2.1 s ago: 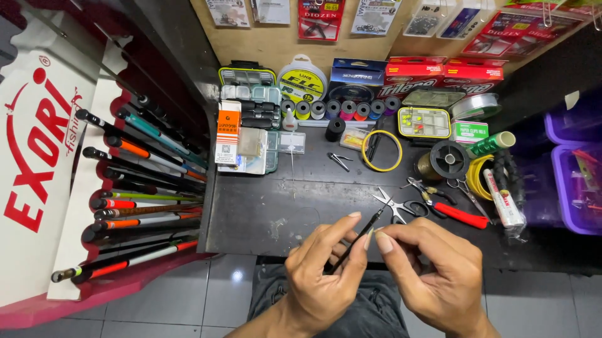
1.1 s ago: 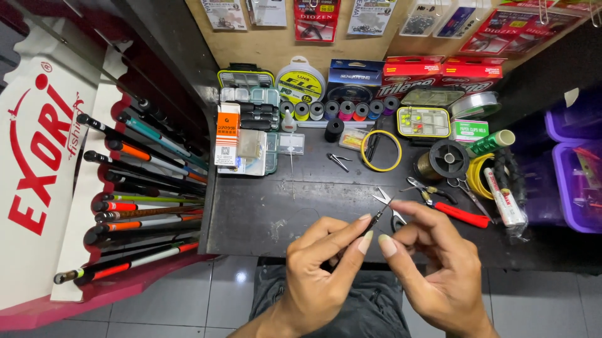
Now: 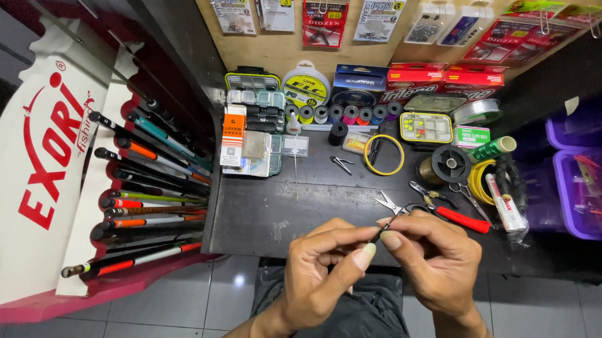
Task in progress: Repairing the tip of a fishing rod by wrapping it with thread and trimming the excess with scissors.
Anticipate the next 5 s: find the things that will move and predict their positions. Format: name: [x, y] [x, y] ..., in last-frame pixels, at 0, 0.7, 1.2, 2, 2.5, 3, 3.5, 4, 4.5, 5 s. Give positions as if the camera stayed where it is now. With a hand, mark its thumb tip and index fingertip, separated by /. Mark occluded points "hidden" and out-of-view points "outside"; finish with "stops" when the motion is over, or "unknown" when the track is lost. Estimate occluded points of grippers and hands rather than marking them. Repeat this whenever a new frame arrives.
black fishing rod tip section: [379, 235] [378, 226] [370, 232] [371, 232] [373, 229] [374, 231] [375, 231] [366, 247] [369, 236] [368, 231]
thin wrapping thread: hidden hidden [385, 223] [381, 228] [382, 229] [385, 232] [387, 230] [387, 232] [390, 233] [391, 236]
left hand: [368, 252]/[379, 233] [365, 235]/[367, 230] [355, 233]/[356, 224] [352, 236]/[352, 224] [363, 233]/[366, 223] [362, 233]/[362, 223] [363, 230]/[363, 221] [377, 256]/[358, 235] [371, 244]/[370, 229] [372, 249]/[372, 227]
right hand: [386, 235]/[387, 229] [394, 234]/[393, 217] [402, 243]/[400, 226] [392, 240]/[388, 237] [392, 239]/[389, 236] [394, 240]/[393, 242] [397, 239]/[396, 243] [397, 239]/[396, 243] [407, 242]/[405, 244] [411, 246]/[411, 248]

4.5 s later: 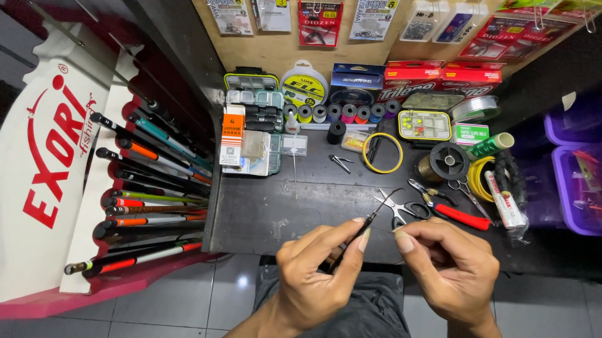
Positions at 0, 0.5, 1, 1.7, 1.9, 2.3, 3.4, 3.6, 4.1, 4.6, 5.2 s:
black fishing rod tip section: [361, 230] [361, 225] [362, 222] [363, 226] [358, 234] [361, 228] [353, 220] [352, 221] [359, 227] stops
thin wrapping thread: [384, 227] [386, 230] [384, 229] [388, 229] [388, 228] [388, 228] [385, 233] [384, 236] [384, 234] [375, 244] [383, 244]
left hand: [363, 238]/[363, 223] [365, 242]/[365, 222] [362, 238]/[366, 222] [365, 238]/[368, 217] [369, 239]/[365, 210] [365, 239]/[362, 217] [360, 234]/[357, 216] [356, 233]/[358, 217] [357, 245]/[362, 228] [355, 242]/[361, 230] [358, 245]/[358, 225]
right hand: [400, 236]/[399, 239] [405, 241]/[405, 243] [405, 240]/[405, 242] [409, 239]/[408, 243] [410, 238]/[409, 240] [408, 237]/[408, 241] [415, 251]/[414, 251] [412, 253]/[412, 255] [402, 246]/[402, 250] [389, 268]/[392, 265] [407, 263]/[407, 265]

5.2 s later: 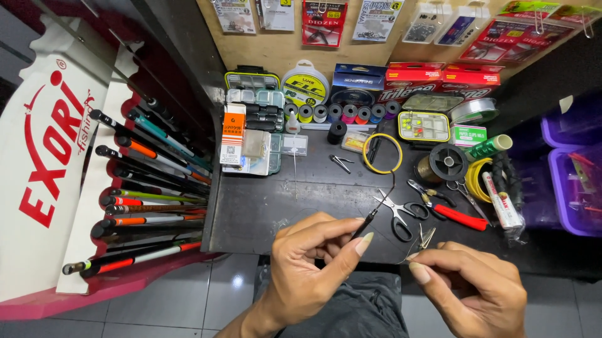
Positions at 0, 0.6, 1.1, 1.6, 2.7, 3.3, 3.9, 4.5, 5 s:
black fishing rod tip section: [363, 225] [363, 226] [359, 223] [361, 222] [353, 222] [352, 222] [347, 222] [347, 217] [368, 232]
thin wrapping thread: [389, 243] [390, 242] [388, 247] [395, 243] [404, 234] [398, 228] [391, 224] [385, 219] [390, 231]
left hand: [366, 244]/[366, 224] [366, 244]/[369, 222] [364, 242]/[363, 218] [362, 243]/[364, 223] [378, 237]/[380, 222] [379, 235]/[378, 250] [370, 233]/[367, 247] [368, 219]/[355, 240] [377, 237]/[376, 219]
right hand: [414, 262]/[413, 264] [415, 263]/[415, 263] [409, 276]/[410, 275] [423, 267]/[426, 266] [440, 254]/[442, 249] [436, 242]/[435, 240] [419, 249]/[390, 203] [415, 232]/[414, 238] [401, 242]/[405, 238]

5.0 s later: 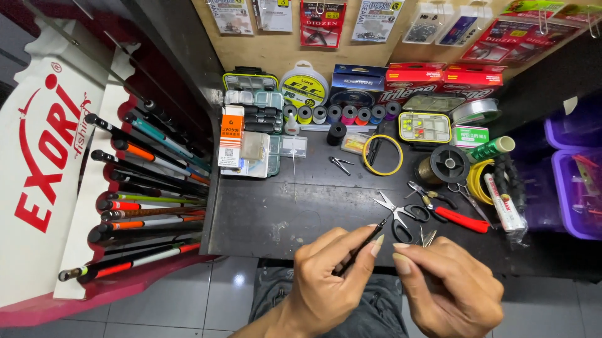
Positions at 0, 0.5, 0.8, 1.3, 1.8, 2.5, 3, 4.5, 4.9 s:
black fishing rod tip section: [367, 240] [367, 249] [377, 240] [383, 235] [386, 244] [389, 236] [379, 234] [384, 233] [383, 230]
left hand: [375, 245]/[375, 227] [373, 248]/[366, 229] [373, 247]/[372, 228] [378, 252]/[384, 229] [368, 255]/[385, 248] [376, 249]/[379, 244] [367, 242]/[371, 232] [371, 240]/[368, 229] [371, 237]/[369, 225]
right hand: [400, 251]/[404, 246] [387, 241]/[393, 241] [388, 241]/[394, 239] [397, 260]/[430, 225] [401, 255]/[393, 237] [389, 242]/[394, 232] [405, 253]/[400, 239] [400, 250]/[399, 252] [398, 246]/[397, 250]

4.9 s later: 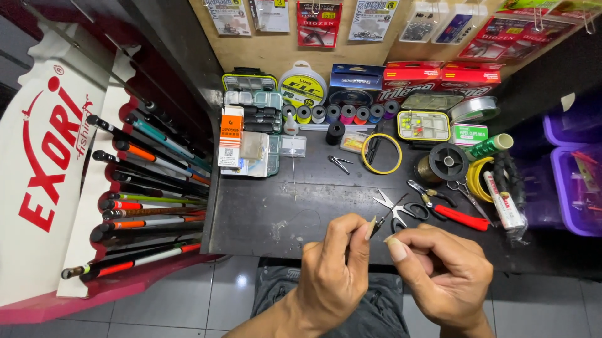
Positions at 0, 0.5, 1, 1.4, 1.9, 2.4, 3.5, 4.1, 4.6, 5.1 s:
black fishing rod tip section: [377, 227] [374, 234] [365, 228] [365, 236] [359, 238] [375, 230] [371, 224] stops
thin wrapping thread: [383, 236] [385, 233] [381, 241] [384, 235] [382, 234] [398, 237] [394, 231] stops
left hand: [365, 234]/[364, 223] [366, 228]/[363, 231] [361, 220]/[356, 227] [363, 219]/[359, 226] [364, 246]/[361, 234] [368, 248]/[373, 239] [358, 240]/[374, 224] stops
right hand: [393, 243]/[392, 247] [394, 242]/[393, 244] [394, 260]/[394, 257] [398, 246]/[398, 245] [398, 247]/[397, 244] [424, 249]/[422, 251] [418, 243]/[417, 242] [420, 246]/[420, 246] [417, 250]/[416, 250] [418, 250]/[417, 250]

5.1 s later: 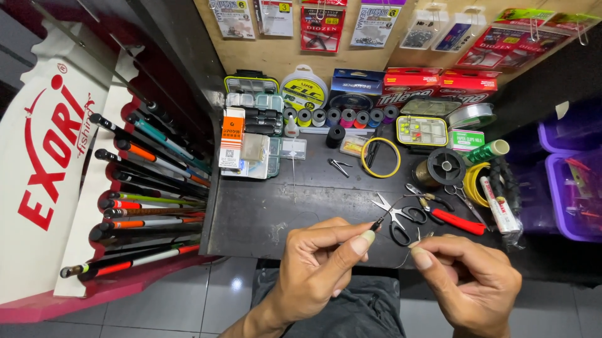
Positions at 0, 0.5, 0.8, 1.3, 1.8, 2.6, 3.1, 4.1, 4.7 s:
black fishing rod tip section: [374, 227] [378, 232] [377, 230] [371, 237] [380, 236] [381, 235] [368, 237] [381, 238] [378, 245]
left hand: [363, 241]/[378, 228] [371, 250]/[380, 239] [364, 245]/[381, 234] [377, 259]/[373, 235] [371, 253]/[376, 251] [370, 250]/[382, 234] [376, 256]/[372, 233] [376, 253]/[384, 239] [382, 262]/[382, 237]

